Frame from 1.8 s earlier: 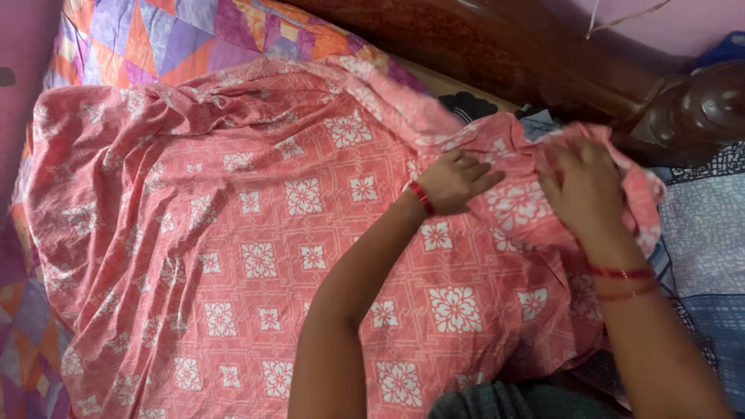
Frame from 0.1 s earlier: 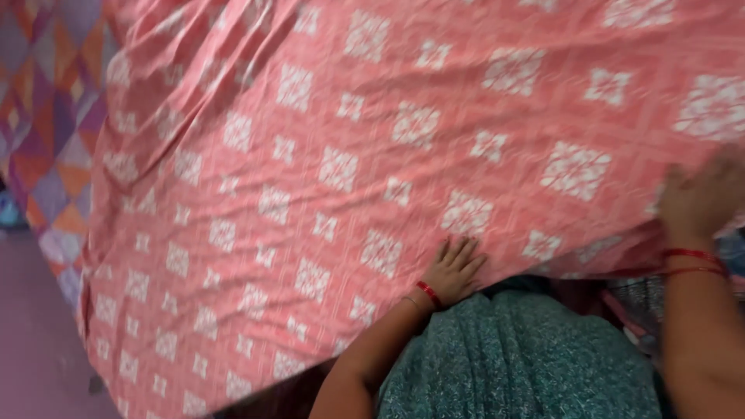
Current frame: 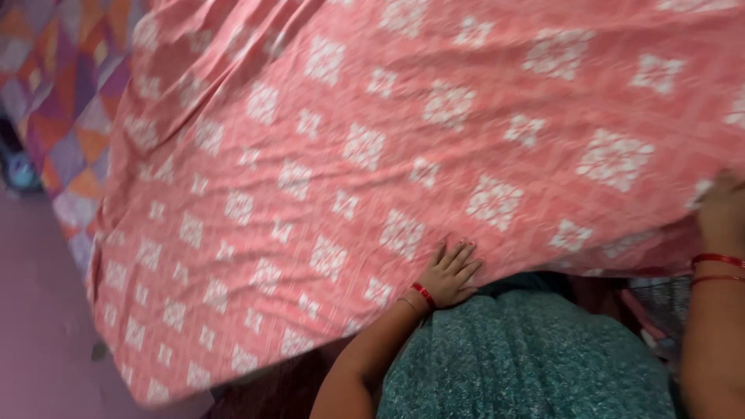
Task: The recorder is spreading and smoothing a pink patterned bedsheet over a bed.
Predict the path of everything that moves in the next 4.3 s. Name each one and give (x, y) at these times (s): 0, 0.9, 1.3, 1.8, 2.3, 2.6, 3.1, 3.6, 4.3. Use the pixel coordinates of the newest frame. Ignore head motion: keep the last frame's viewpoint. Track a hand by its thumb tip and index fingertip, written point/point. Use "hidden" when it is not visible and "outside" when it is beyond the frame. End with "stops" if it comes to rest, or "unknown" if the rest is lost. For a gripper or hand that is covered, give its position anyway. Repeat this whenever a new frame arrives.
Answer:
pink bedsheet with white floral pattern: (372, 145) (301, 197) (247, 182) (244, 128) (188, 124) (169, 115) (184, 96) (175, 107) (162, 121)
left hand: (476, 285)/(480, 257) (354, 276)/(350, 278) (241, 274)/(219, 288) (197, 220)/(190, 235) (167, 213)/(177, 217) (151, 214)/(159, 220) (169, 189)/(160, 191) (121, 165)/(107, 172) (74, 192)/(67, 194)
right hand: (711, 178)/(711, 175) (436, 286)/(418, 253) (324, 276)/(316, 263) (240, 265)/(225, 246) (228, 220)/(235, 215) (227, 214)/(232, 210) (230, 237)/(232, 223) (242, 225)/(252, 218) (279, 211)/(283, 206)

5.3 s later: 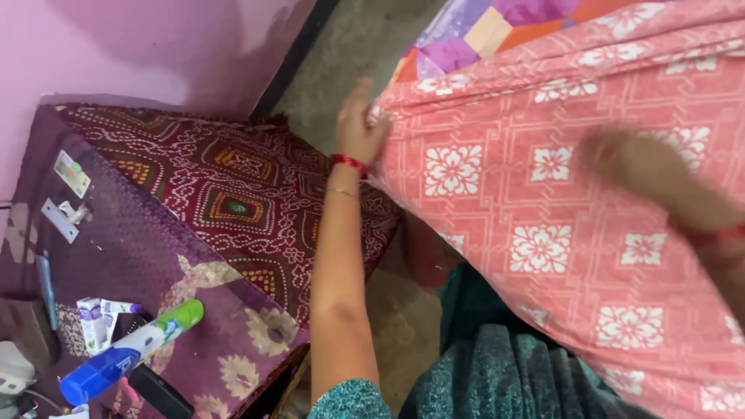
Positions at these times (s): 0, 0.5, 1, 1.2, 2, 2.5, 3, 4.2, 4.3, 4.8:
pink bedsheet with white floral pattern: (570, 192) (571, 194) (535, 210) (532, 180) (378, 188) (438, 232) (524, 222) (707, 215) (715, 214) (743, 200)
left hand: (385, 114)/(368, 86) (417, 103)/(415, 97) (351, 58)/(348, 73) (352, 70)/(323, 45) (350, 267)/(353, 235) (474, 368)/(479, 353) (531, 379)/(535, 364) outside outside outside

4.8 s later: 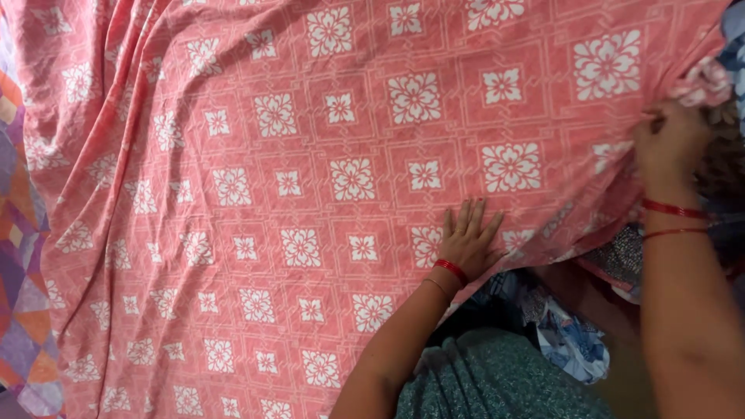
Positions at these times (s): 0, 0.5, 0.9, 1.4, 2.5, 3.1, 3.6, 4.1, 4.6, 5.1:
pink bedsheet with white floral pattern: (309, 186) (308, 178) (287, 174) (274, 186) (244, 76) (267, 13) (273, 12) outside outside outside
left hand: (505, 252)/(500, 212) (512, 251)/(507, 213) (467, 200)/(446, 170) (427, 187)/(403, 159) (390, 49)/(385, 5) outside outside outside outside outside
right hand: (651, 131)/(651, 119) (592, 59)/(618, 22) (468, 78)/(476, 27) (493, 26)/outside (447, 105)/(470, 77) (440, 89)/(467, 53) (438, 76)/(448, 50) outside outside outside

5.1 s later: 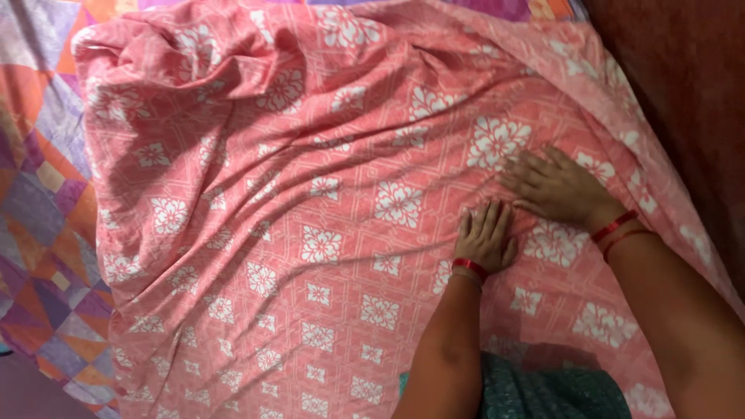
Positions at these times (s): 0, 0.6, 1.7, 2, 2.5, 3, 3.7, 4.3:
pink bedsheet with white floral pattern: (355, 221) (364, 234) (406, 289) (435, 308) (441, 297) (436, 290) (445, 334) (423, 310)
left hand: (514, 238)/(507, 206) (518, 241)/(512, 208) (618, 322)/(640, 300) (651, 320)/(674, 303) (629, 278)/(613, 268) (625, 191)/(640, 166) (620, 241)/(622, 222) (543, 269)/(543, 264)
right hand: (513, 205)/(495, 169) (491, 153)/(489, 137) (674, 258)/(686, 259) (738, 307)/(742, 306) (735, 352)/(743, 354) (657, 334)/(675, 303) outside/(734, 281) (716, 283)/(722, 254)

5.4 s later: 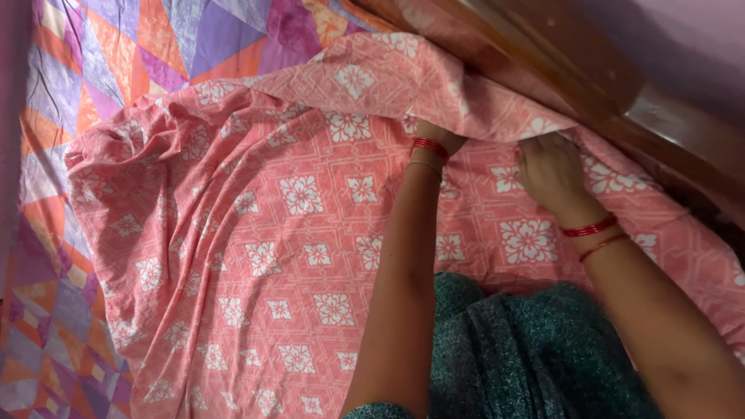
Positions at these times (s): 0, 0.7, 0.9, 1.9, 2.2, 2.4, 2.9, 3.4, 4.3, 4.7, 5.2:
pink bedsheet with white floral pattern: (320, 233) (314, 229) (312, 227) (314, 232) (318, 226) (317, 225) (321, 234) (294, 264) (281, 261) (257, 249) (244, 245)
left hand: (472, 115)/(465, 88) (483, 111)/(469, 105) (477, 118)/(459, 86) (458, 141)/(452, 102) (477, 112)/(461, 57) (483, 96)/(456, 74) (534, 191)/(522, 143) (356, 216)/(327, 207) (334, 211)/(300, 206) (320, 209)/(286, 205) (318, 209)/(292, 205)
right hand: (518, 155)/(524, 148) (532, 127)/(520, 114) (530, 136)/(513, 112) (596, 158)/(602, 137) (645, 200)/(649, 202) (658, 219)/(690, 218) (670, 251)/(702, 233) (490, 255)/(483, 235) (414, 228)/(408, 205) (327, 159)/(323, 137) (289, 42)/(299, 31)

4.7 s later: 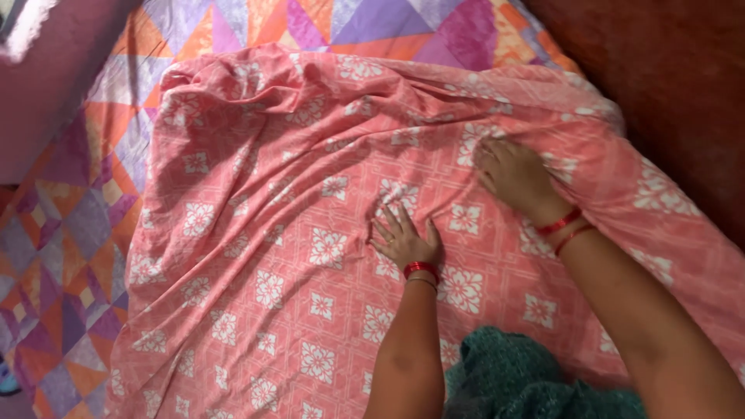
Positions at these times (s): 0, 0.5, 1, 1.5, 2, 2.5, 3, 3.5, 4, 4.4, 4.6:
pink bedsheet with white floral pattern: (355, 239) (337, 228) (341, 207) (334, 198) (324, 188) (303, 179) (317, 155) (311, 171) (304, 164) (322, 160) (319, 155)
left hand: (429, 221)/(396, 203) (427, 219)/(398, 205) (427, 221)/(400, 205) (422, 220)/(395, 203) (407, 202)/(384, 192) (331, 36)/(323, 29) outside (370, 65)/(343, 52) (337, 56)/(311, 44) (400, 64)/(367, 55) (379, 59)/(346, 49)
right hand: (478, 176)/(482, 152) (480, 43)/(493, 36) outside (475, 38)/outside (465, 30)/outside (468, 31)/outside (469, 38)/(469, 5) (466, 43)/(485, 12) stops

